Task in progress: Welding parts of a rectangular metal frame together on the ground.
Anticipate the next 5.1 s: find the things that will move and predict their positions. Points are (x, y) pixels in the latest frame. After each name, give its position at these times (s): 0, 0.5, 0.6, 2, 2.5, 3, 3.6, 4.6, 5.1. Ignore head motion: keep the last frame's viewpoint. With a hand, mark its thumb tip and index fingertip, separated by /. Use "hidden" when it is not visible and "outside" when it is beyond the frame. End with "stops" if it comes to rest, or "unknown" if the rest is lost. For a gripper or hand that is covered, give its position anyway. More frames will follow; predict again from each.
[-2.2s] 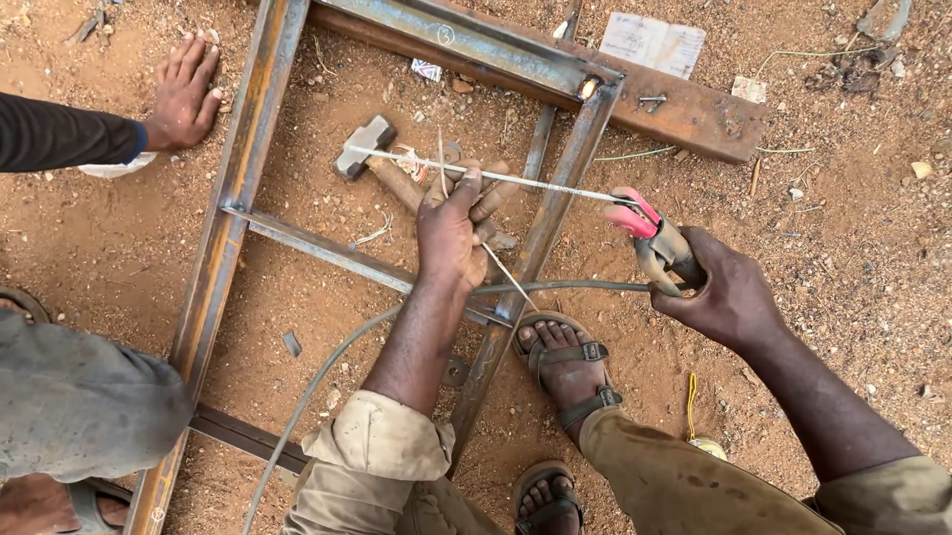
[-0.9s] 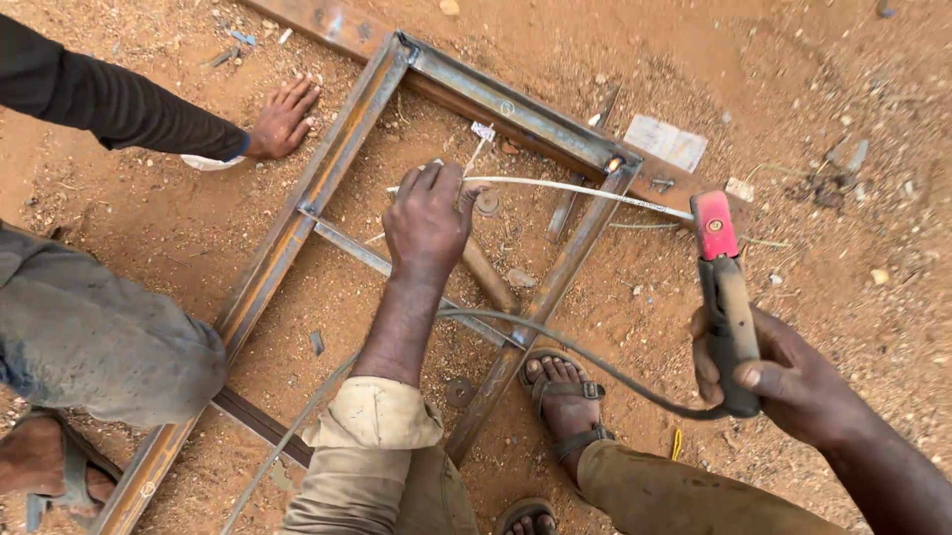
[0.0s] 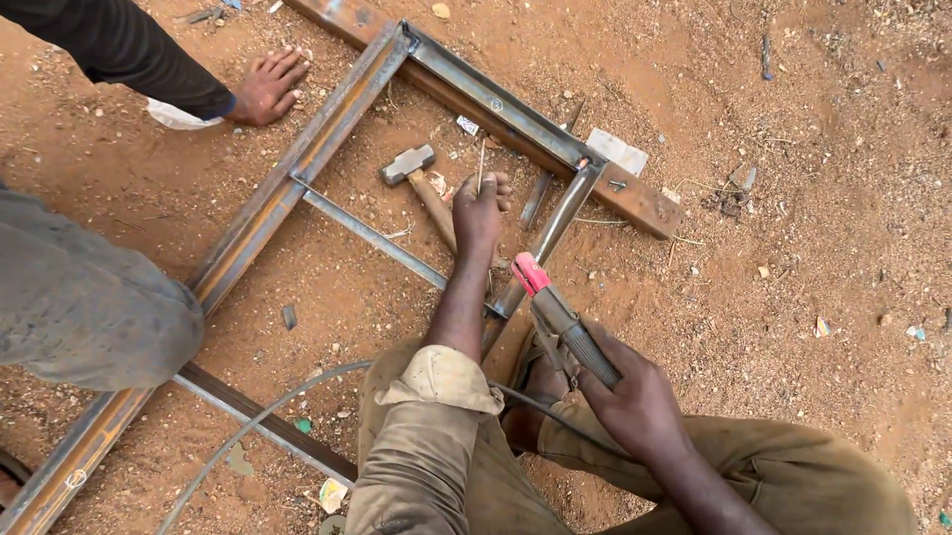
red-tipped electrode holder with electrode: (562, 318) (571, 288) (563, 297) (565, 289) (564, 294) (565, 290) (564, 289) (557, 285) (565, 288)
thin bent filler rod: (480, 178) (459, 152) (480, 154) (464, 147) (464, 130) stops
left hand: (492, 176)/(505, 180) (468, 143)/(485, 143) (487, 147)/(504, 146) (475, 140)/(488, 166) (462, 139)/(469, 138) (471, 148)/(485, 148) stops
right hand: (583, 369)/(600, 324) (589, 330)/(599, 286) (587, 340)/(594, 294) (588, 336)/(596, 297) (589, 342)/(599, 304) (587, 336)/(594, 291) (584, 336)/(594, 296) (581, 336)/(585, 284) (586, 337)/(595, 291)

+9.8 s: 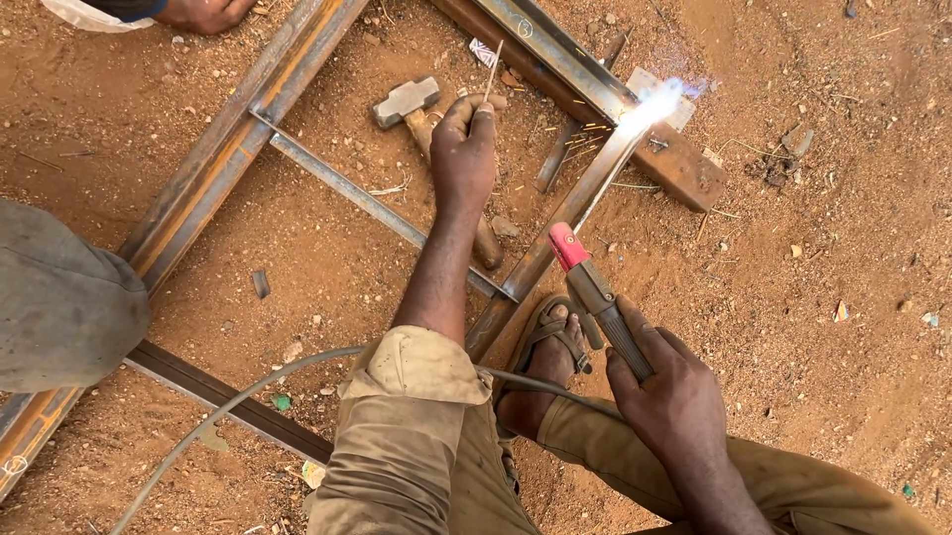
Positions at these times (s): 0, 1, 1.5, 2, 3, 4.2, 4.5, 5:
red-tipped electrode holder with electrode: (595, 294) (613, 281) (670, 192) (720, 115) (531, 210) (510, 211) (484, 219) (464, 225)
thin bent filler rod: (491, 83) (478, 76) (322, 320) (292, 403) (164, 231) (183, 232) (182, 239) (189, 240)
left hand: (486, 109)/(499, 100) (478, 105)/(492, 95) (299, 338)/(308, 327) (302, 431)/(303, 418) (142, 260)/(127, 256) (151, 266)/(141, 263) (157, 268)/(144, 264) (166, 271)/(154, 267)

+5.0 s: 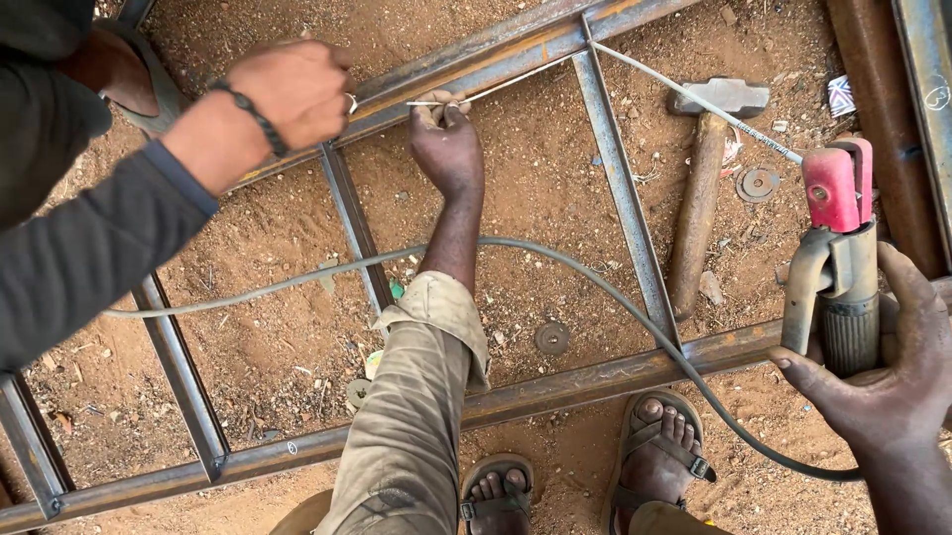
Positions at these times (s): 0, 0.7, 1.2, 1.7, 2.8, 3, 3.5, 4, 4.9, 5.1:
red-tipped electrode holder with electrode: (840, 260) (807, 261) (767, 261) (758, 261) (762, 275) (744, 264) (739, 262) (742, 264) (733, 248) (758, 253)
thin bent filler rod: (488, 91) (493, 94) (488, 99) (485, 103) (475, 102) (476, 103) (478, 106) (479, 108) (476, 111) (480, 137)
left hand: (452, 105)/(447, 95) (452, 109)/(446, 99) (448, 115)/(443, 105) (446, 118)/(441, 107) (439, 120)/(433, 109) (440, 121)/(432, 109) (443, 120)/(433, 118) (444, 121)/(437, 119) (442, 127)/(437, 133) (444, 144)/(448, 143)
right hand: (774, 348)/(886, 252) (758, 352)/(857, 249) (728, 355)/(800, 253) (723, 350)/(794, 248) (715, 355)/(811, 275) (708, 352)/(786, 259) (710, 352)/(783, 256) (708, 354)/(781, 255) (698, 344)/(767, 240) (704, 335)/(800, 245)

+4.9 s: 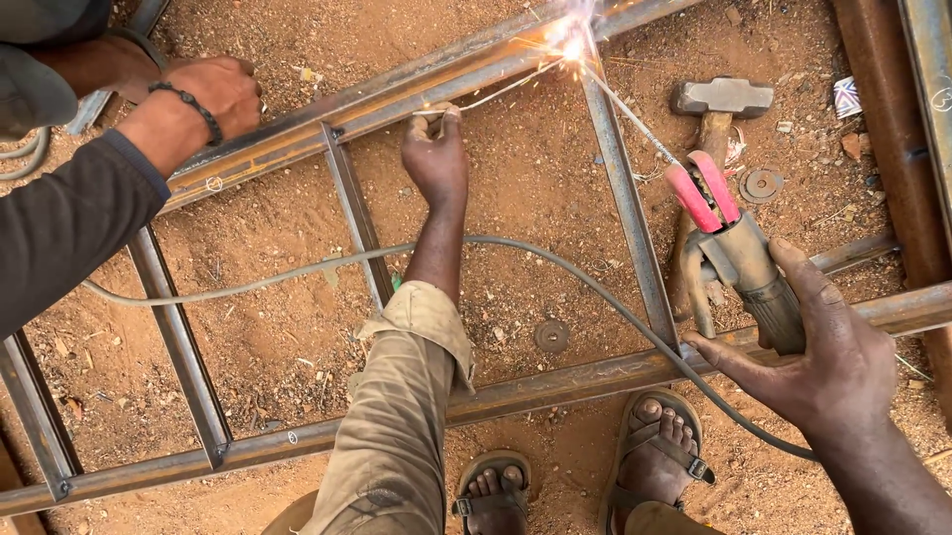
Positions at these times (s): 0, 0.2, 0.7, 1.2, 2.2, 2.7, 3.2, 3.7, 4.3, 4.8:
red-tipped electrode holder with electrode: (741, 253) (764, 260) (754, 252) (755, 254) (760, 250) (756, 248) (735, 255) (735, 252) (774, 309) (669, 289)
thin bent filler rod: (488, 98) (491, 125) (496, 153) (472, 176) (468, 180) (467, 183) (468, 185) (469, 190) stops
left hand: (453, 114)/(447, 120) (453, 131)/(458, 130) (480, 151)/(479, 153) (478, 181)/(464, 177) (474, 183)/(459, 175) (472, 186)/(456, 181) (470, 190)/(456, 174) (468, 193)/(461, 179) (463, 195)/(455, 184) (467, 200)/(460, 183)
right hand: (698, 349)/(776, 247) (703, 340)/(808, 254) (705, 342)/(796, 249) (709, 342)/(800, 248) (717, 336)/(800, 245) (712, 336)/(797, 242) (705, 344)/(777, 252) (701, 336)/(778, 248) (787, 362)/(825, 292) (708, 341)/(722, 292)

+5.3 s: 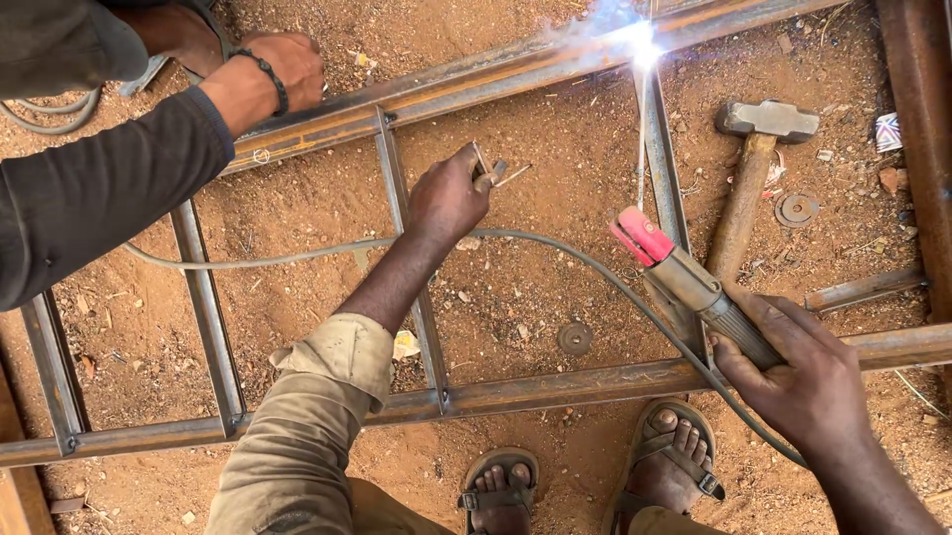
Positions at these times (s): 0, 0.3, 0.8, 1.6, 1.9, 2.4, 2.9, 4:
red-tipped electrode holder with electrode: (690, 284) (708, 279) (686, 287) (672, 273) (669, 273) (670, 274) (669, 272) (673, 283)
right hand: (719, 347)/(738, 290) (727, 342)/(751, 293) (723, 336)/(738, 296) (705, 327)/(710, 278) (705, 325)/(710, 279) (704, 327)/(708, 277) (705, 323)/(706, 275) (712, 331)/(710, 287)

